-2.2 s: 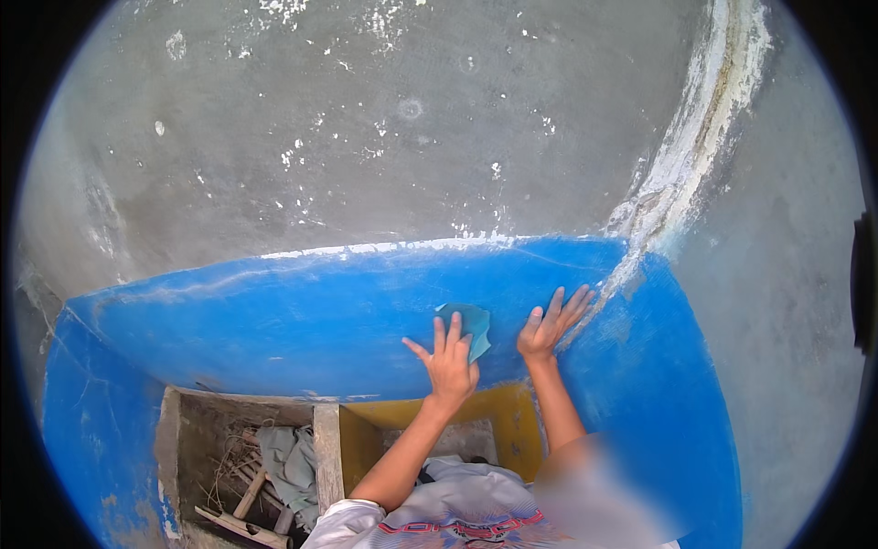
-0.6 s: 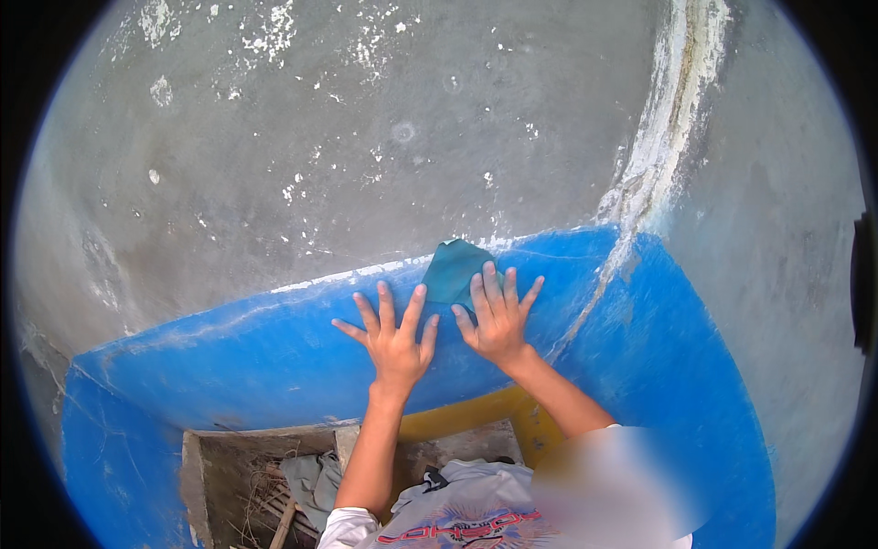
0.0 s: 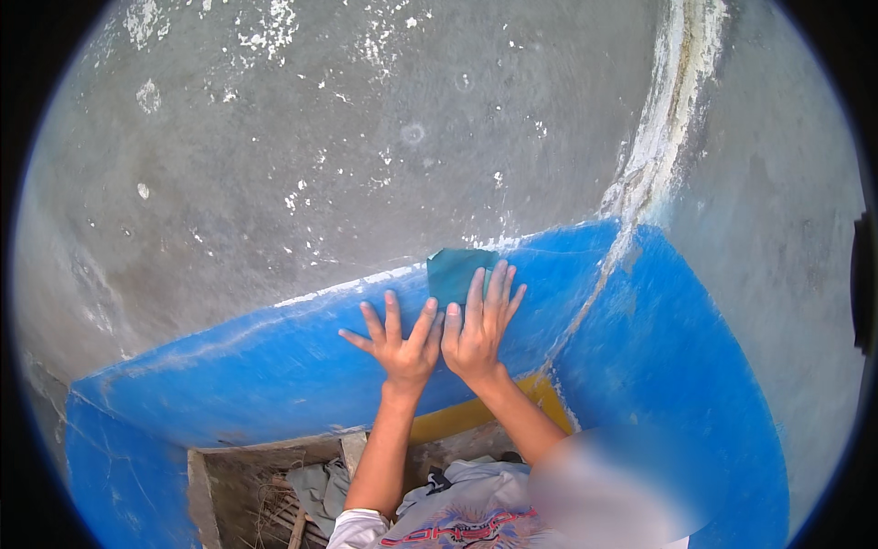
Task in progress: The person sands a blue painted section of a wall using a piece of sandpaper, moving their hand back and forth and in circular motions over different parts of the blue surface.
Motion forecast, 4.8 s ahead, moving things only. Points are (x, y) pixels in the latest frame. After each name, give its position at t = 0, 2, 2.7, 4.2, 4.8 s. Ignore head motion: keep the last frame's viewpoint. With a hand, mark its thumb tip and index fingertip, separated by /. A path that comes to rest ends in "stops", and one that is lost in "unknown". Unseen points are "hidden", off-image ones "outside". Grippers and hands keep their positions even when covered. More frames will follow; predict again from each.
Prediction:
teal sandpaper sheet: (462, 279) (555, 266) (579, 253) (588, 249) (564, 280)
left hand: (434, 315)/(434, 303) (388, 337)/(332, 316) unknown
right hand: (452, 308)/(473, 273) (538, 279)/(561, 252) (557, 270)/(579, 246) (568, 267)/(585, 242) (554, 293)/(567, 268)

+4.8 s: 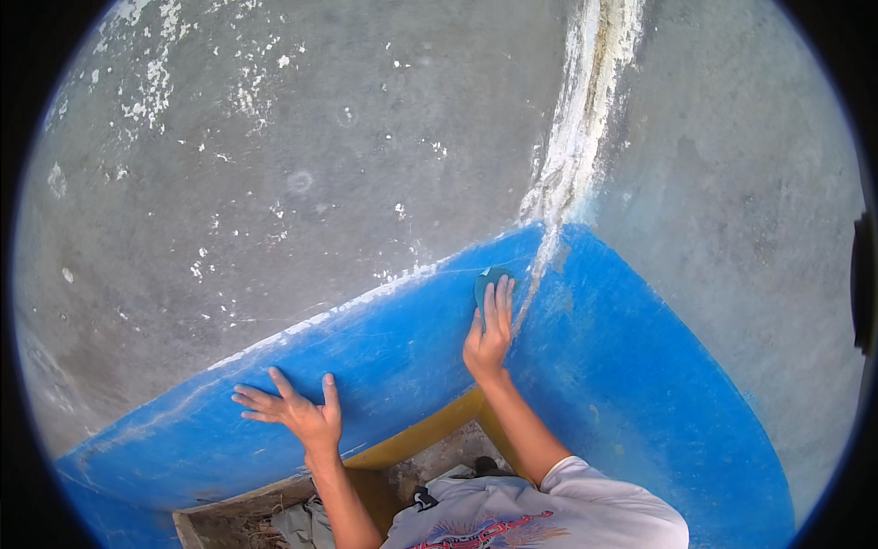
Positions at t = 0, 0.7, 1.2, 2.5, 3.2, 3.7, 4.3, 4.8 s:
teal sandpaper sheet: (492, 291) (493, 287) (521, 247) (509, 272) (507, 269) (488, 275) (502, 266) (497, 255)
right hand: (484, 306)/(493, 278) (486, 302)/(495, 275) (504, 272)/(516, 243) (496, 295)/(504, 266) (490, 292)/(496, 264) (482, 297)/(489, 265) (488, 291)/(494, 259) (479, 281)/(489, 256)

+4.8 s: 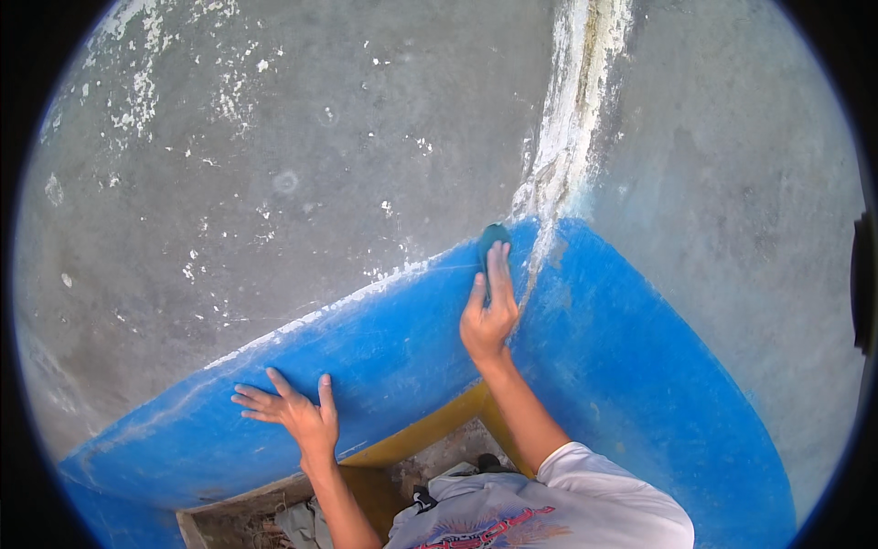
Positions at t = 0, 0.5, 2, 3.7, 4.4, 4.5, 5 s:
teal sandpaper sheet: (494, 250) (458, 306) (512, 268) (417, 328) (508, 275) (466, 293) (470, 336)
right hand: (476, 277)/(486, 251) (453, 316)/(457, 291) (486, 293)/(498, 266) (444, 323)/(453, 294) (483, 306)/(497, 283) (457, 325)/(470, 298) (458, 346)/(472, 326)

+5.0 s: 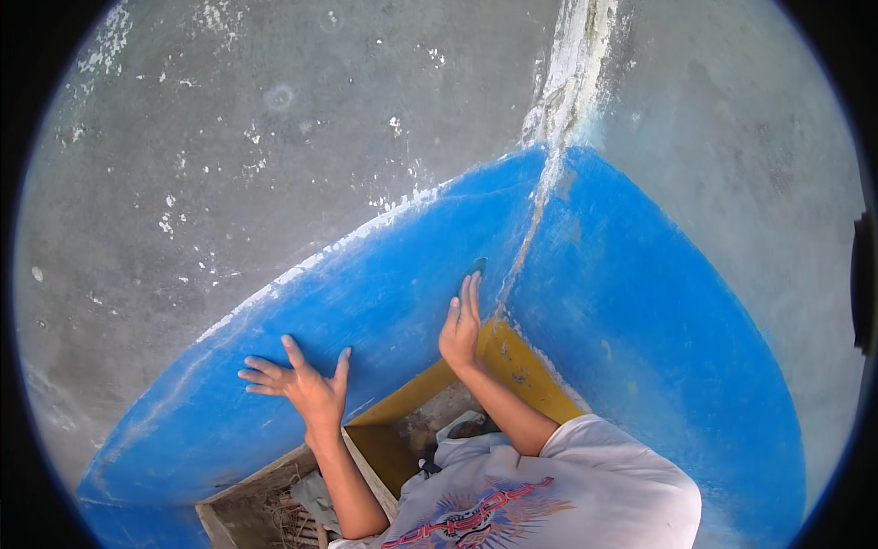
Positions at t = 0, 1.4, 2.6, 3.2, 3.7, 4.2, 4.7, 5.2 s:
teal sandpaper sheet: (473, 277) (425, 255) (451, 201) (396, 298) (423, 267) (388, 217) (338, 313) (361, 313)
left hand: (347, 351)/(283, 332) (290, 389)/(207, 417) (330, 370)/(241, 391) (326, 371)/(237, 399) (325, 385)/(241, 402) (332, 388)/(244, 400) (335, 389)/(247, 395) (339, 385)/(244, 398)
right hand: (462, 289)/(474, 267) (386, 301)/(399, 266) (416, 251)/(427, 210) (390, 318)/(383, 285) (409, 291)/(399, 260) (379, 276)/(361, 244) (351, 332)/(322, 311) (354, 345)/(329, 321)

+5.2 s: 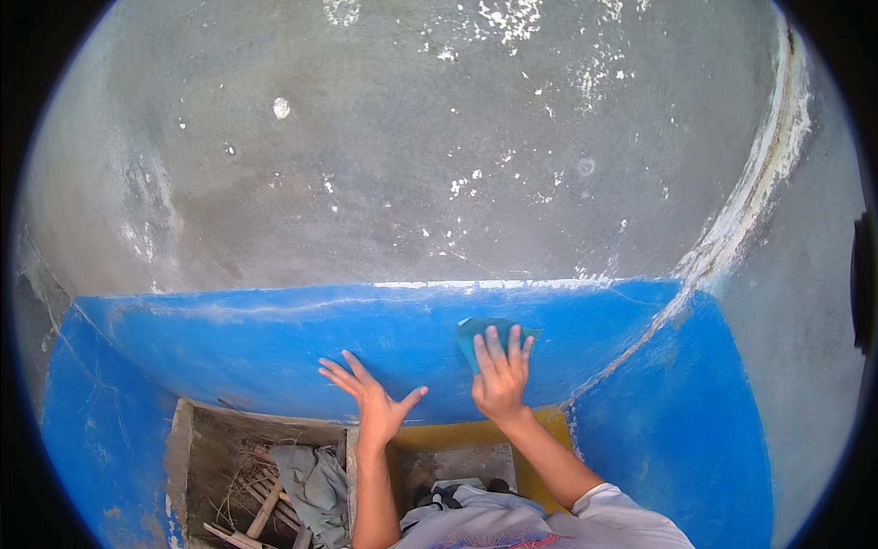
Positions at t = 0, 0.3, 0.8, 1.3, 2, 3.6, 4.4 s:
teal sandpaper sheet: (492, 343) (443, 341) (431, 352) (465, 305) (410, 326) (362, 352) (368, 348)
left hand: (427, 390)/(340, 351) (428, 392)/(344, 351) (418, 395)/(350, 353) (420, 394)/(368, 361) (451, 341)/(420, 318) (398, 355)/(378, 340) (396, 355)/(387, 347)
right hand: (468, 365)/(465, 335) (442, 364)/(432, 334) (424, 365)/(410, 339) (448, 344)/(435, 316) (533, 311)/(540, 289) (571, 310)/(570, 286) (563, 313)/(578, 284)

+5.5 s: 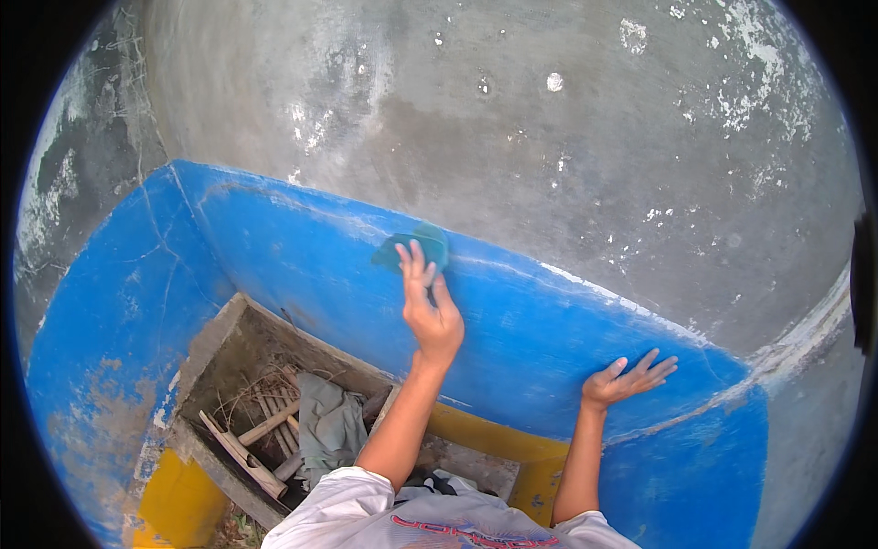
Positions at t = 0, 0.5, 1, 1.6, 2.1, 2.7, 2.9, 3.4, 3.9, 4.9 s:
teal sandpaper sheet: (414, 251) (449, 296) (396, 298) (314, 231) (305, 197) (373, 273) (341, 211) (356, 238) (389, 265) (405, 315)
left hand: (430, 284)/(425, 267) (439, 313)/(434, 291) (412, 311)/(405, 298) (337, 254)/(339, 249) (330, 224)/(331, 219) (383, 287)/(381, 275) (362, 243)/(359, 231) (384, 263)/(376, 247) (412, 294)/(400, 275) (406, 321)/(402, 303)

